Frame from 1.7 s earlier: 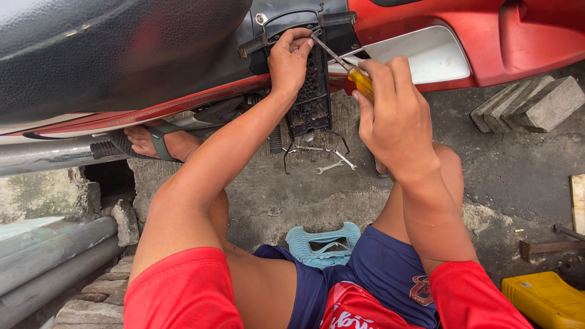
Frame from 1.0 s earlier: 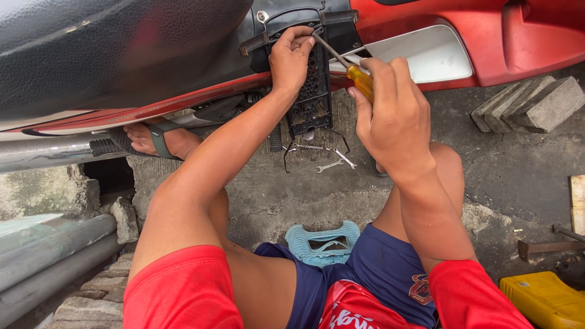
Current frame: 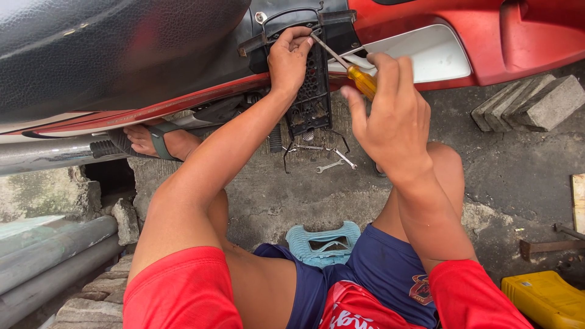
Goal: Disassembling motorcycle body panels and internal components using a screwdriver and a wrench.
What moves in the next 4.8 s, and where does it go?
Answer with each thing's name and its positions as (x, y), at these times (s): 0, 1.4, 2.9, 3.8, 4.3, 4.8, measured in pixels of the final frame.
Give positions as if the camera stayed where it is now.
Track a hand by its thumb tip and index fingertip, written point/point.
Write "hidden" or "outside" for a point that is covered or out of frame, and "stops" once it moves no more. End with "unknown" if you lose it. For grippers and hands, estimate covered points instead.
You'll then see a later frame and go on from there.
yellow-handled screwdriver: (352, 71) (370, 67) (359, 67) (358, 65) (345, 69) (348, 67)
right hand: (352, 85)/(371, 62) (377, 79)/(390, 72) (365, 80)/(377, 74) (363, 78)/(371, 72) (358, 77)/(353, 85) (348, 74)/(363, 70)

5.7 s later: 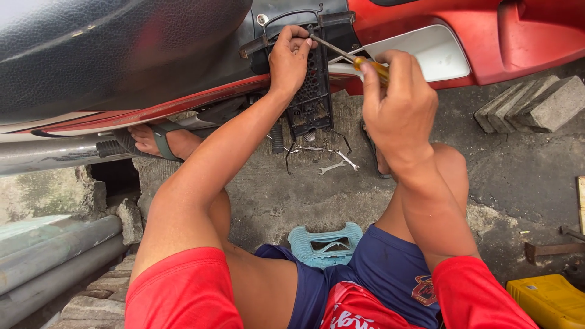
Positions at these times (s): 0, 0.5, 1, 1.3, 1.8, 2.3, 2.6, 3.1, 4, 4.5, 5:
yellow-handled screwdriver: (357, 62) (359, 93) (381, 91) (384, 93) (377, 90) (377, 92) (377, 93) (378, 94) (378, 95) (388, 94) (391, 34)
left hand: (310, 40)/(309, 35) (310, 47)/(308, 41) (294, 40)/(309, 24) (303, 10)/(299, 9) (297, 9)/(303, 2) (308, 27)/(303, 22) (304, 21)/(309, 16) (306, 27)/(312, 24) (297, 33)/(300, 32) (309, 31)/(311, 24) (310, 31)/(309, 27)
right hand: (372, 63)/(384, 61) (372, 87)/(379, 86) (395, 86)/(400, 88) (398, 90)/(404, 92) (390, 88)/(394, 91) (391, 91)/(396, 93) (391, 92)/(395, 94) (390, 93)/(395, 95) (389, 95)/(395, 96) (397, 94)/(410, 91) (412, 37)/(422, 28)

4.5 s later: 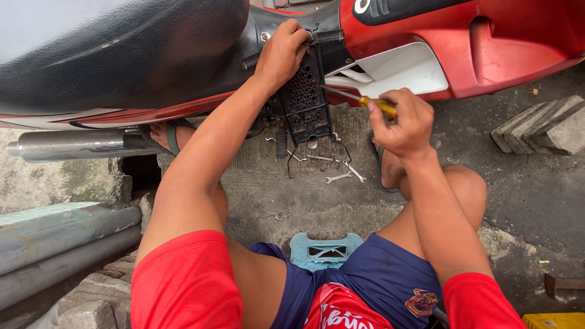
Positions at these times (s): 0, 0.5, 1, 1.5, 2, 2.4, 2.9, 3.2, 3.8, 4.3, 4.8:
yellow-handled screwdriver: (364, 101) (346, 46) (336, 50) (335, 50) (331, 52) (330, 61) (327, 61) (324, 59) (326, 63) (319, 63) (314, 64)
left hand: (305, 46)/(306, 40) (306, 46)/(304, 42) (306, 46)/(306, 42) (304, 46)/(306, 43) (304, 47)/(306, 42) (302, 47)/(304, 42) (300, 49)/(303, 41) (296, 46)/(300, 40) (297, 48)/(292, 43) (301, 67)/(298, 31) (286, 77)/(301, 31)
right hand: (372, 101)/(383, 99) (363, 49)/(369, 41) (353, 57)/(351, 52) (350, 56)/(349, 53) (350, 58)/(341, 58) (325, 66)/(339, 58) (321, 70)/(338, 51) (329, 66)/(329, 50) (322, 64)/(337, 57) (315, 64)/(334, 60) (306, 67)/(331, 58)

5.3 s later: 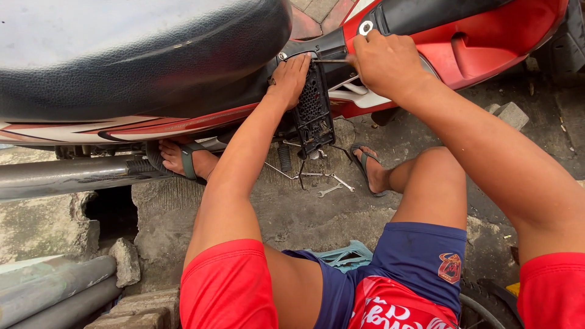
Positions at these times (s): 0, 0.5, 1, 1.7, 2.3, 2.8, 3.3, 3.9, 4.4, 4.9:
right hand: (353, 63)/(366, 53) (374, 64)/(370, 64) (362, 65)/(364, 64) (361, 72)/(353, 57) (360, 65)/(358, 48) (363, 59)/(364, 63) (361, 59)/(363, 59) (360, 66)/(365, 71) (359, 57)/(363, 61) (360, 55)/(364, 61)

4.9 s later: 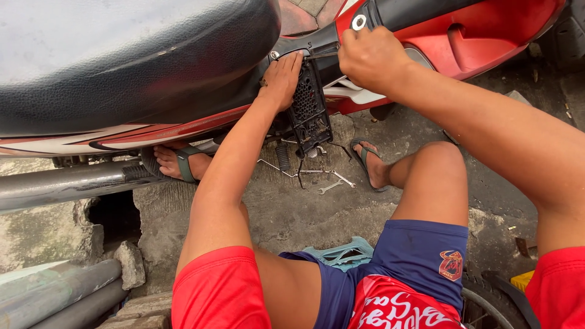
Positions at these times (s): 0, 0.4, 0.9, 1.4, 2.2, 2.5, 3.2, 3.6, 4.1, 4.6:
yellow-handled screwdriver: (345, 53) (347, 57) (343, 55) (346, 58) (335, 50) (339, 51) (344, 40) (336, 44) (340, 41) (349, 43)
left hand: (286, 91)/(301, 52) (285, 91)/(301, 51) (284, 88)/(302, 52) (295, 94)/(298, 75) (294, 105)/(294, 91) (295, 100)/(297, 86) (296, 98)/(300, 82) stops
right hand: (352, 52)/(357, 58) (363, 64)/(357, 56) (355, 54)/(355, 59) (362, 63)/(351, 55) (338, 51)/(326, 44) (339, 59)/(328, 35) (355, 35)/(341, 20) (348, 41)/(336, 22) (353, 40)/(350, 19) (353, 32)/(372, 33)

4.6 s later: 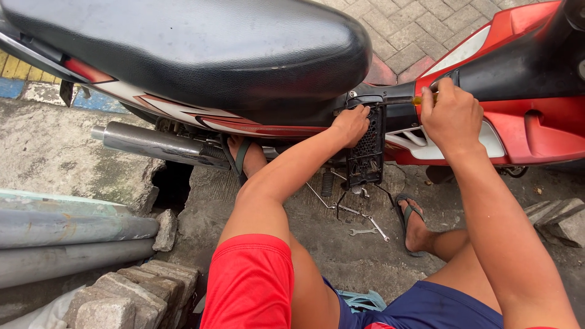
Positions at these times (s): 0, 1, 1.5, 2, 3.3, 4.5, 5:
yellow-handled screwdriver: (418, 101) (416, 102) (411, 99) (415, 100) (417, 115) (418, 122) (415, 123)
right hand: (424, 92)/(441, 97) (424, 94)/(431, 99) (417, 105)/(422, 93) (413, 100)/(429, 103) (420, 121)/(432, 116) (419, 114)/(436, 138) (437, 135)/(431, 126)

